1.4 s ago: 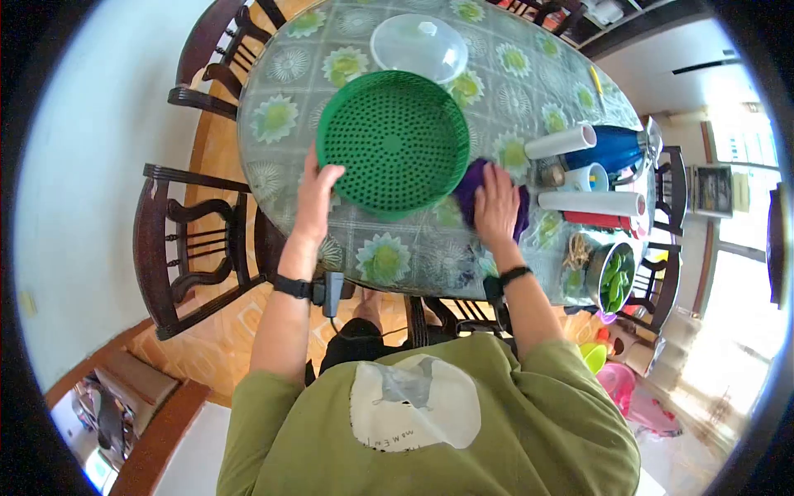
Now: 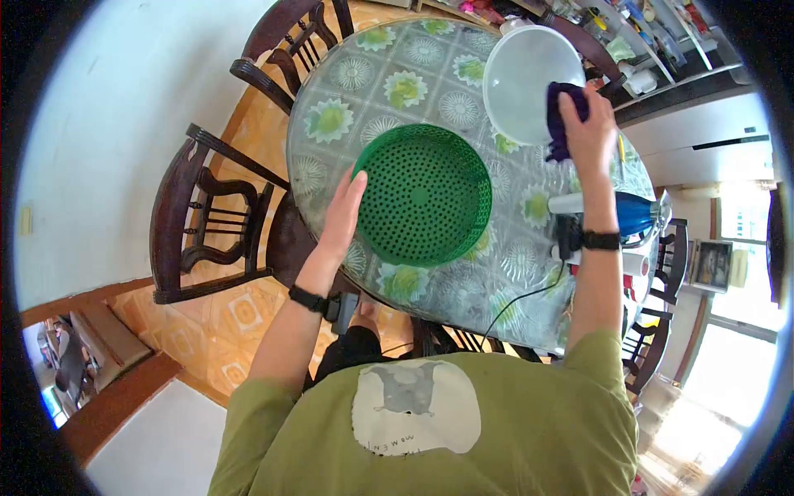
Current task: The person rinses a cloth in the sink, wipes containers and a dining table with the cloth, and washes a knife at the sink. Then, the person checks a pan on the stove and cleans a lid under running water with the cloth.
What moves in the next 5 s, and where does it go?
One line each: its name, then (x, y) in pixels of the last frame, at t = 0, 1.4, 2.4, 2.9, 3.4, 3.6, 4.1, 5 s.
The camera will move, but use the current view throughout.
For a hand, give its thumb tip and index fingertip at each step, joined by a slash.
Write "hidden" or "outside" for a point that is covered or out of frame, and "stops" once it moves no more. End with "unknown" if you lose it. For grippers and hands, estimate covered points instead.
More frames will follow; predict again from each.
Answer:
purple cloth: (564, 118) (525, 225) (429, 175) (421, 218) (516, 199) (523, 169) (498, 208) (513, 203)
green perforated basket: (421, 196) (436, 234) (436, 234) (446, 229) (448, 235) (449, 231) (445, 219) (460, 184)
clear plastic lid: (532, 84) (456, 210) (447, 201) (478, 208) (468, 196) (470, 194) (476, 191) (493, 146)
left hand: (361, 174)/(363, 164) (394, 175)/(397, 162) (387, 177)/(390, 155) (397, 172)/(404, 154) (409, 178)/(414, 160) (403, 178)/(404, 157) (403, 177)/(404, 161) (455, 162)/(433, 160)
right hand: (565, 96)/(583, 89) (553, 193)/(550, 171) (439, 132)/(449, 121) (427, 209)/(433, 170) (526, 171)/(526, 153) (529, 146)/(511, 139) (429, 226)/(424, 195) (510, 205)/(524, 193)

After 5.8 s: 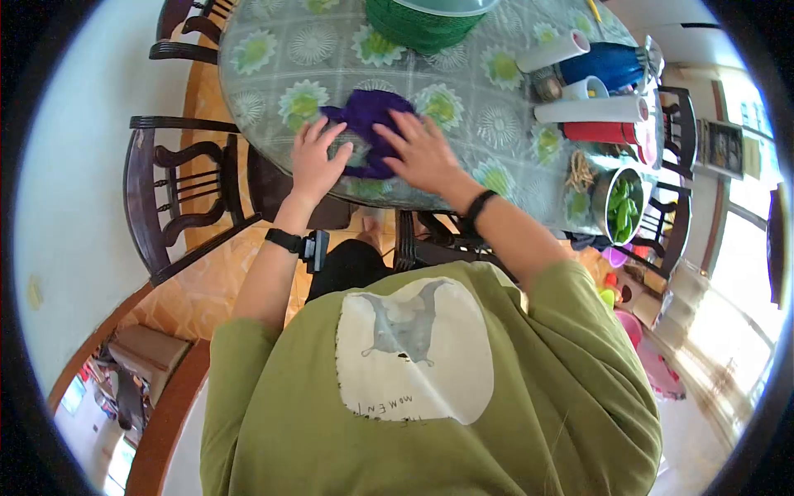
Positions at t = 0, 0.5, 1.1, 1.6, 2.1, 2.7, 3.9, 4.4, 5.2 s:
purple cloth: (370, 128) (496, 176) (338, 161) (319, 157) (307, 155) (223, 81) (287, 91) (255, 91) (114, 227)
left hand: (347, 148)/(341, 124) (331, 181)/(328, 160) (302, 275)/(294, 254) (173, 291)/(162, 274) (153, 257)/(154, 239) (133, 254)/(149, 221) (116, 59)/(128, 53) outside outside
right hand: (388, 159)/(380, 123) (498, 214)/(490, 176) (354, 192)/(325, 154) (321, 190)/(316, 152) (305, 189)/(307, 147) (214, 101)/(222, 69) (276, 86)/(303, 92) (232, 116)/(251, 104) (112, 229)/(123, 232)

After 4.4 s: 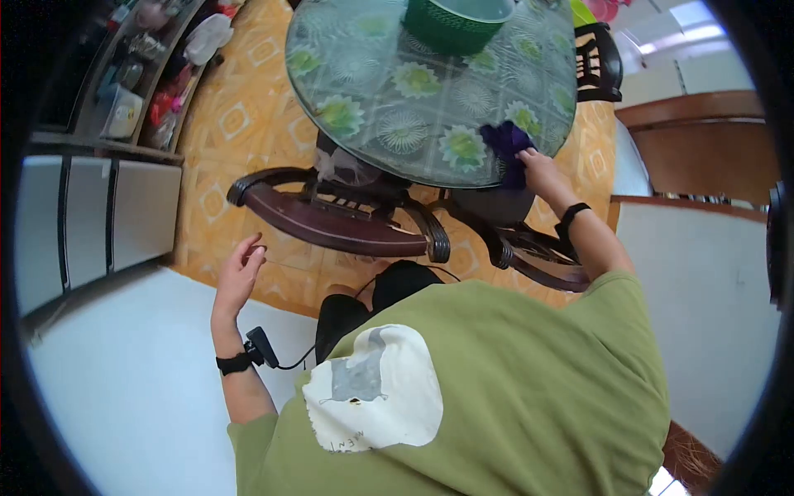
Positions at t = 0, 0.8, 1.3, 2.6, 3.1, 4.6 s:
purple cloth: (507, 149) (640, 244) (491, 114) (389, 66) (309, 15) (468, 40)
left hand: (262, 250)/(262, 237) (271, 154)/(270, 157) (207, 195)/(211, 190) (154, 102)/(162, 96) (254, 28)/(270, 20) outside
right hand: (530, 169)/(518, 155) (648, 234)/(647, 224) (475, 124)/(489, 106) (371, 75)/(394, 79) (295, 27)/(312, 19) (452, 39)/(472, 41)

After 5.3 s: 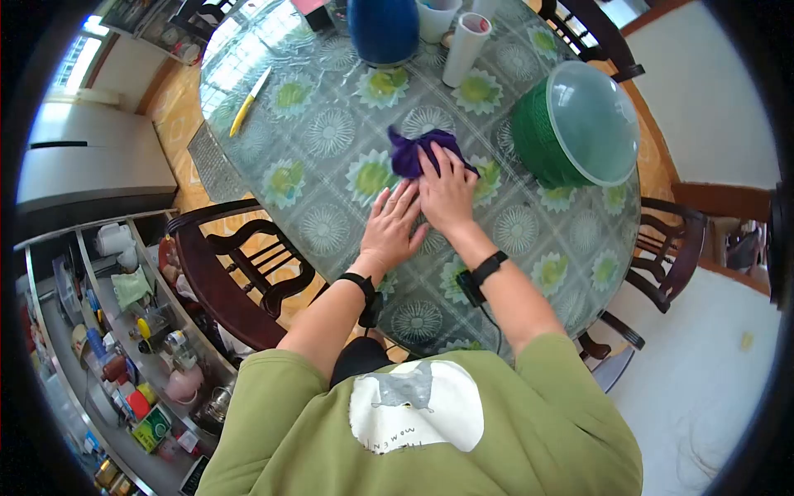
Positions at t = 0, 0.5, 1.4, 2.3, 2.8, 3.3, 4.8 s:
purple cloth: (424, 153) (396, 117) (466, 192) (513, 212) (454, 330) (473, 280) (345, 251)
left hand: (425, 224)/(424, 190) (412, 218)/(404, 183) (345, 255)/(335, 225) (398, 265)/(395, 232) (437, 280)/(446, 253) (448, 283)/(461, 257) (351, 333)/(347, 303)
right hand: (424, 178)/(425, 151) (400, 139)/(396, 115) (463, 198)/(481, 175) (504, 215)/(530, 201) (451, 350)/(458, 326) (457, 302)/(469, 278) (347, 268)/(348, 240)

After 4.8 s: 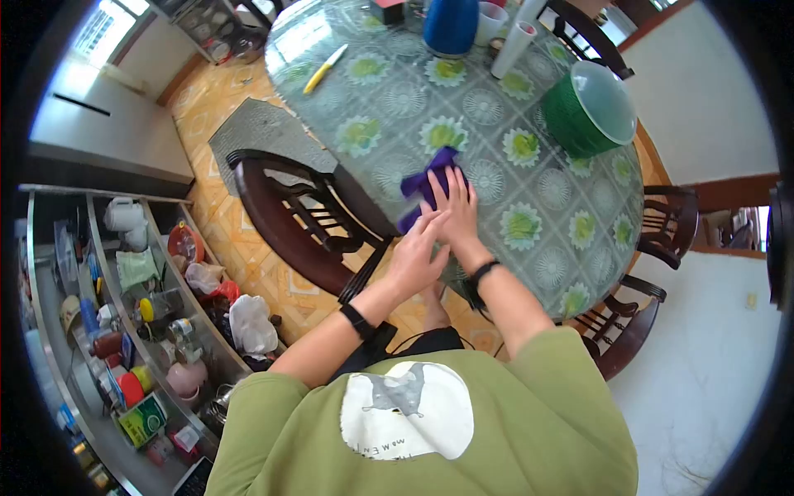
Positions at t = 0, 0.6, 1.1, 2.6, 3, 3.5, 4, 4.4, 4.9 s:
purple cloth: (428, 185) (424, 223) (382, 167) (327, 140) (301, 150) (385, 116) (381, 42) (304, 33) (336, 90)
yellow-handled knife: (325, 69) (325, 69) (325, 69) (325, 69) (325, 69) (325, 69) (310, 48) (301, 14) (288, 17)
left hand: (445, 248)/(447, 212) (236, 254)/(224, 226) (218, 153)/(220, 137) (211, 91)/(219, 92) (227, 78)/(236, 78) (269, 68)/(288, 65) (289, 58)/(295, 51) (281, 27)/(285, 21) (263, 24)/(268, 20)
right hand: (427, 203)/(434, 173) (422, 247)/(429, 214) (378, 187)/(385, 153) (334, 147)/(337, 128) (286, 160)/(317, 129) (376, 109)/(402, 115) (362, 46)/(386, 39) (292, 47)/(301, 34) (317, 100)/(335, 90)

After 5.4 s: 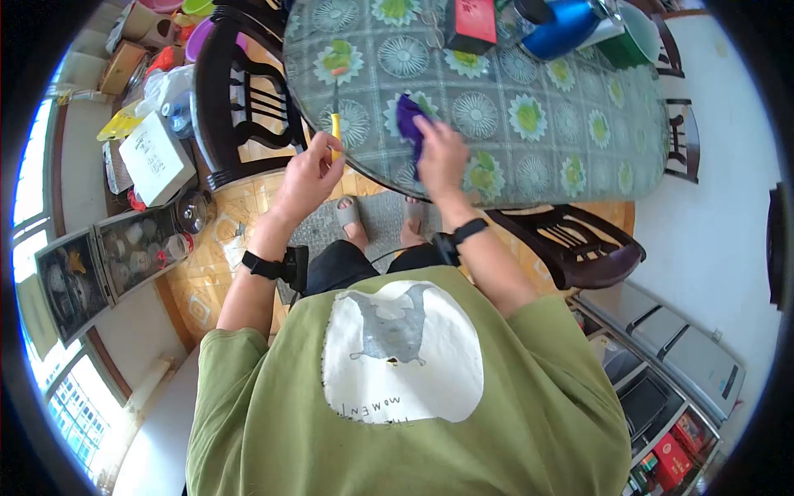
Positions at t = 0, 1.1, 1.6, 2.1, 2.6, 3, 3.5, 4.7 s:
purple cloth: (411, 122) (332, 9) (353, 133) (492, 101) (408, 166) (513, 142) (380, 159) (421, 89)
yellow-handled knife: (336, 119) (297, 140) (311, 120) (372, 100) (375, 104) (375, 104) (374, 99) (338, 115)
left hand: (341, 162)/(335, 152) (303, 173)/(295, 162) (319, 152)/(311, 143) (370, 132)/(361, 115) (397, 188)/(418, 196) (388, 191)/(402, 206) (376, 122)/(350, 125) (334, 139)/(325, 148)
right hand: (429, 139)/(421, 121) (347, 21)/(324, 12) (380, 123)/(362, 138) (506, 117)/(490, 96) (430, 186)/(411, 169) (526, 164)/(526, 138) (387, 186)/(376, 159) (429, 98)/(433, 75)

